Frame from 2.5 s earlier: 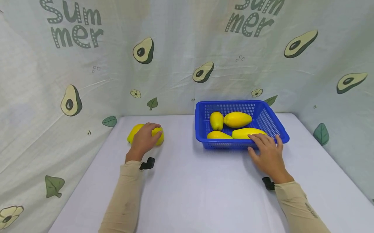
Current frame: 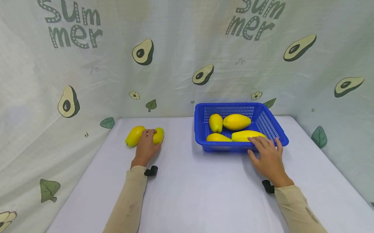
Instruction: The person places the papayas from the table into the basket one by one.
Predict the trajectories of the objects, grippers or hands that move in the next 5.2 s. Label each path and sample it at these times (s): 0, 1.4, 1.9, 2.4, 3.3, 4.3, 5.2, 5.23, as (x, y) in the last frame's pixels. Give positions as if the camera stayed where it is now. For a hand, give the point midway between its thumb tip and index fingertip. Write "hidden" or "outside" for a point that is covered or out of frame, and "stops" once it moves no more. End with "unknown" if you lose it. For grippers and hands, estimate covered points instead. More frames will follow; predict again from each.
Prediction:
yellow papaya: (157, 136) (158, 136) (161, 136) (163, 137) (173, 133) (182, 118) (194, 105) (194, 105)
left hand: (158, 139) (158, 138) (161, 137) (162, 137) (172, 130) (181, 114) (196, 102) (197, 102)

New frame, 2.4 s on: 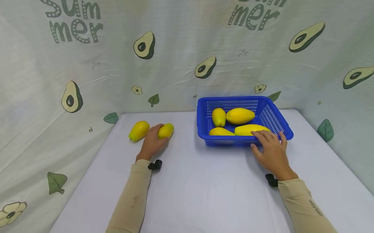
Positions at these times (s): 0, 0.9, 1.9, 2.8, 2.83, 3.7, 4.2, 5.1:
yellow papaya: (165, 132) (175, 128) (185, 112) (197, 99) (197, 99) (207, 94) (211, 94) (212, 123)
left hand: (165, 132) (174, 125) (183, 109) (199, 97) (199, 96) (210, 93) (213, 93) (214, 100)

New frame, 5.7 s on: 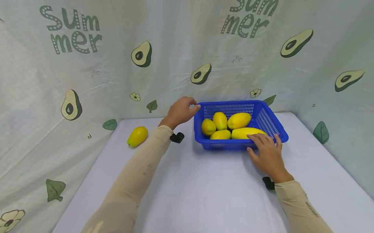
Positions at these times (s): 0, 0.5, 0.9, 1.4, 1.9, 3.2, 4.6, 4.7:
yellow papaya: (137, 137) (137, 137) (137, 137) (137, 137) (140, 136) (144, 135) (152, 131) (154, 129)
left hand: (199, 106) (180, 110) (155, 115) (142, 125) (140, 130) (142, 136) (149, 129) (152, 127)

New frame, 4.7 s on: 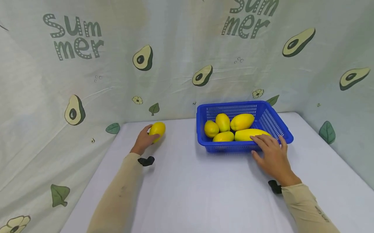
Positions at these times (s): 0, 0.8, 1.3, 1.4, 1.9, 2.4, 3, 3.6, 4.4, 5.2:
yellow papaya: (157, 132) (181, 115) (192, 109) (194, 108) (205, 106) (217, 105) (229, 102) (237, 102) (244, 106) (255, 100)
left hand: (154, 130) (179, 113) (192, 106) (194, 105) (206, 103) (218, 102) (230, 98) (239, 99) (247, 103) (258, 96)

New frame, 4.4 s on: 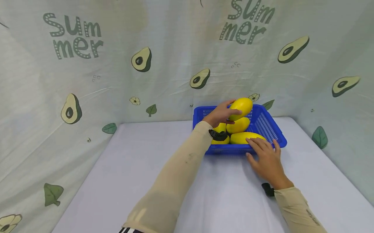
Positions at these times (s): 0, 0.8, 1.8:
yellow papaya: (240, 109) (251, 103) (259, 128)
left hand: (243, 106) (253, 100) (242, 104)

